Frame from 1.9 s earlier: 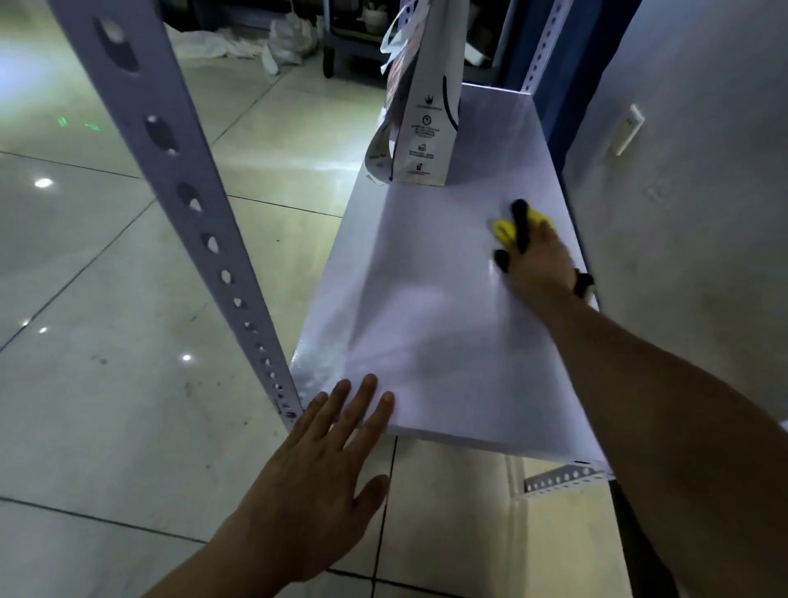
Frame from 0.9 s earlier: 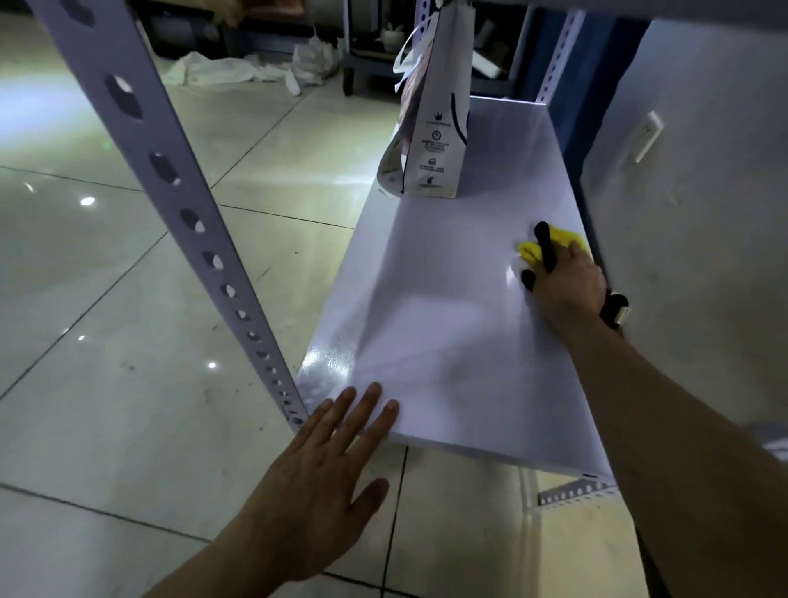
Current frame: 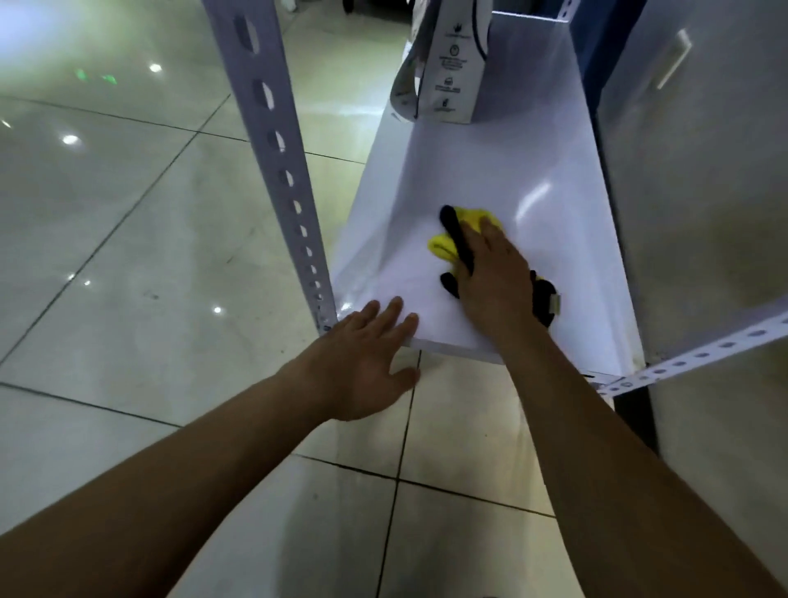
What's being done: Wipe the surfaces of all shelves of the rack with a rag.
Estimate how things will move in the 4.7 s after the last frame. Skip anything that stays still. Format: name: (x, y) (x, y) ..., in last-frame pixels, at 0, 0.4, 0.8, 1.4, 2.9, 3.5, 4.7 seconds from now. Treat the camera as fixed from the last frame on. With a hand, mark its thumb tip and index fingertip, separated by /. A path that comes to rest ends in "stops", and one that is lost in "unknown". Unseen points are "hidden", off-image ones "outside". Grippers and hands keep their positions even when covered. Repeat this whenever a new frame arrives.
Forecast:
yellow rag with black trim: (470, 244) (389, 335) (561, 479) hidden hidden hidden hidden
left hand: (416, 365)/(415, 307) (344, 493)/(357, 428) unknown
right hand: (443, 270)/(452, 217) (407, 378)/(371, 326) outside/(744, 394) unknown

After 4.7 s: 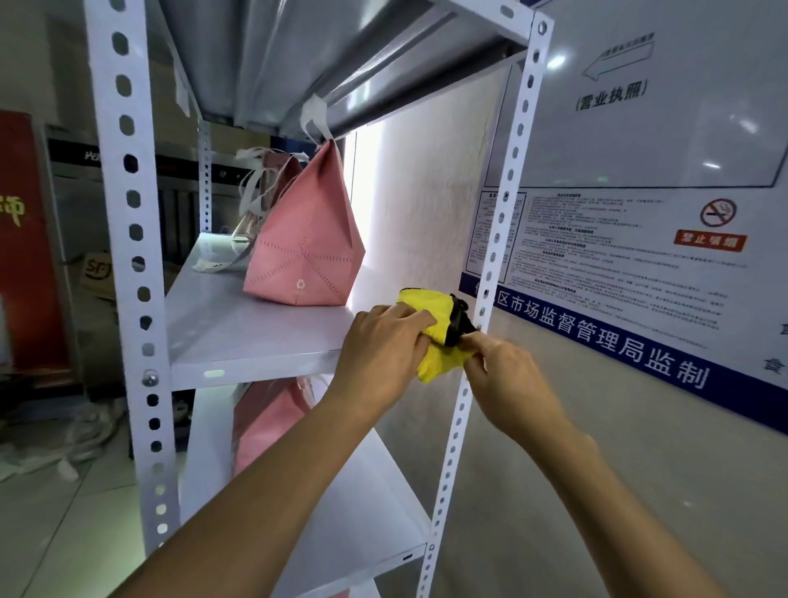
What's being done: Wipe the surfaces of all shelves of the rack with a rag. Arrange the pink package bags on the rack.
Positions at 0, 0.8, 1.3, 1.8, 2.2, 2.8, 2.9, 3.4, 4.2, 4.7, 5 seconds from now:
yellow rag with black trim: (437, 328) (424, 348) stops
left hand: (422, 332)/(432, 320) (392, 474)/(386, 440) outside outside outside outside outside outside (65, 334)/(79, 331) (114, 292)/(128, 291) (117, 291)/(129, 289)
right hand: (471, 354)/(454, 341) (433, 457)/(419, 437) outside outside outside outside outside outside (88, 345)/(103, 332) (128, 304)/(142, 295) (129, 298)/(142, 288)

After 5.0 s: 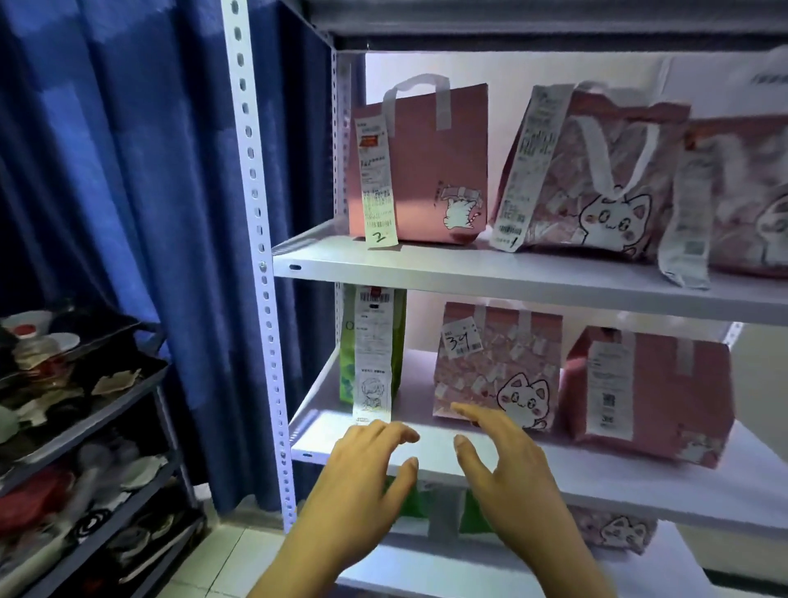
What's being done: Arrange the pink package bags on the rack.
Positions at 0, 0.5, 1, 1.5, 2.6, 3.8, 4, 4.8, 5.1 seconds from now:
plain pink bag with receipt marked 2: (419, 166) (419, 166) (419, 166) (419, 166) (437, 163) (407, 179) (405, 179) (561, 190) (648, 199)
left hand: (421, 451)/(425, 429) (418, 459)/(422, 440) (507, 504)/(514, 486) (518, 524)/(527, 502) (415, 205)/(410, 177) (323, 178)/(333, 181) (317, 183)/(330, 184) (427, 188)/(443, 191) (462, 182)/(468, 180)
right hand: (455, 438)/(452, 404) (462, 449)/(457, 421) (565, 536)/(560, 504) (580, 553)/(577, 518) (665, 199)/(666, 177) (624, 188)/(635, 182) (606, 168)/(614, 165) (679, 149)/(675, 151) outside

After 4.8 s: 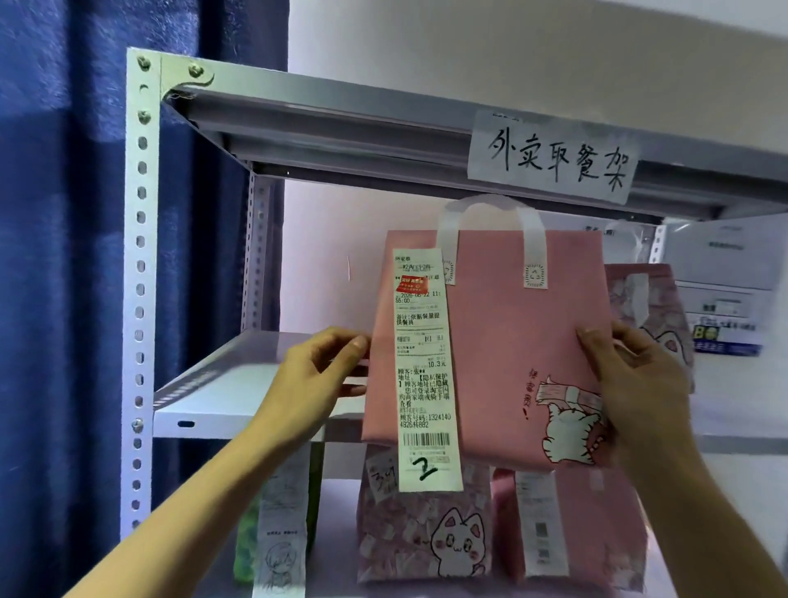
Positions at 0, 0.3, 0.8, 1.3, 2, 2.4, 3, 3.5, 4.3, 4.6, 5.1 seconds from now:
plain pink bag with receipt marked 2: (490, 345) (565, 356) (562, 356) (518, 343) (475, 317) (475, 314) (473, 312) (474, 311) (499, 312) stops
patterned pink cat bag with receipt marked 1: (482, 311) (482, 311) (425, 301) (366, 300) (313, 300) (329, 299) (333, 297) stops
left hand: (359, 341)/(376, 343) (389, 318)/(394, 315) (409, 322)/(407, 323) (294, 320)/(296, 315) (218, 324)/(220, 317) (246, 322)/(243, 318) (266, 333)/(255, 309) (322, 324)/(307, 277) (523, 405)/(525, 388) (520, 474)/(516, 453) outside
right hand: (586, 321)/(583, 322) (670, 328)/(671, 330) (667, 335)/(667, 336) (604, 315)/(601, 320) (542, 316)/(532, 313) (533, 345)/(536, 335) (529, 353)/(535, 337) (516, 370)/(538, 338) (539, 415)/(530, 397) (551, 495)/(535, 478) outside

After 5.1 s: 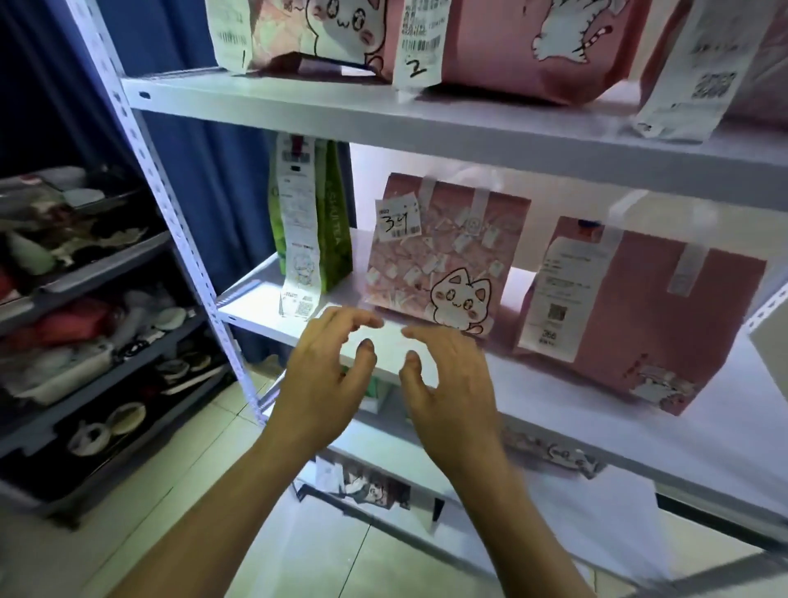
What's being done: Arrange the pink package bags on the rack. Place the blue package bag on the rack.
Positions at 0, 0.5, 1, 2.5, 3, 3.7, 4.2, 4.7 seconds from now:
blue paper bag with white sides: (425, 508) (425, 508) (425, 508) (426, 498) (399, 558) (345, 570) (295, 447) (233, 333)
left hand: (365, 341)/(379, 328) (326, 411)/(341, 397) (304, 463)/(318, 459) (403, 505)/(410, 502) (375, 549)/(377, 557) (316, 543)/(325, 551) (257, 421)/(265, 436) (203, 317)/(203, 333)
right hand: (409, 359)/(403, 337) (390, 423)/(386, 403) (385, 498)/(387, 478) (439, 511)/(439, 503) (420, 567)/(415, 563) (385, 564)/(369, 565) (335, 425)/(322, 426) (299, 288)/(294, 287)

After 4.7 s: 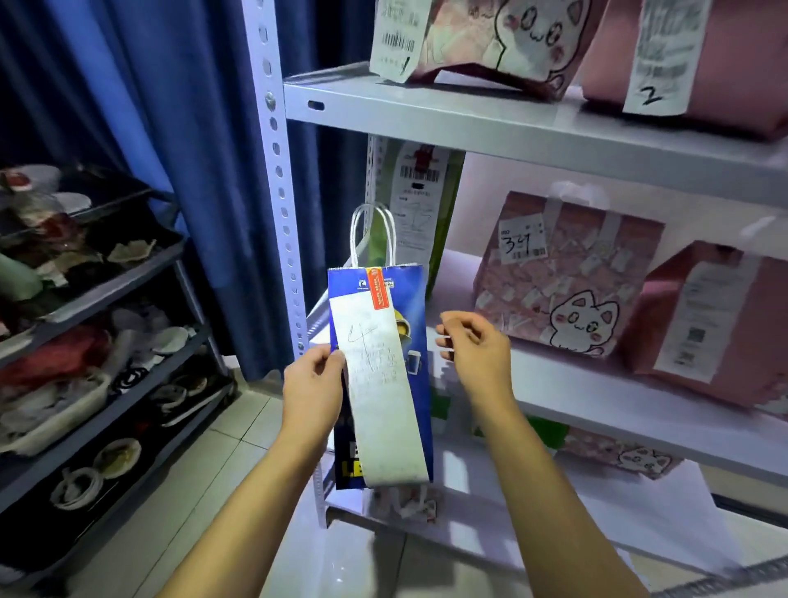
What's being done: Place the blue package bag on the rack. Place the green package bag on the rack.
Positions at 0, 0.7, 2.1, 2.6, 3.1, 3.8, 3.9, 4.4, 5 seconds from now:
blue paper bag with white sides: (380, 374) (347, 356) (412, 238) (405, 240) stops
tall green bag with long receipt: (416, 210) (421, 231) (567, 373) (548, 372) (528, 376) (588, 507) (602, 524) outside outside
left hand: (338, 357)/(343, 376) (304, 328)/(311, 344) (381, 223)/(388, 224) (374, 237)/(383, 238) (433, 330)/(452, 327) (542, 483)/(559, 471) (560, 501)/(577, 492) outside outside
right hand: (447, 319)/(441, 318) (443, 256)/(441, 256) (633, 370)/(628, 372) (601, 370)/(595, 372) (575, 380)/(571, 381) (636, 517)/(629, 512) (654, 540)/(648, 530) outside outside

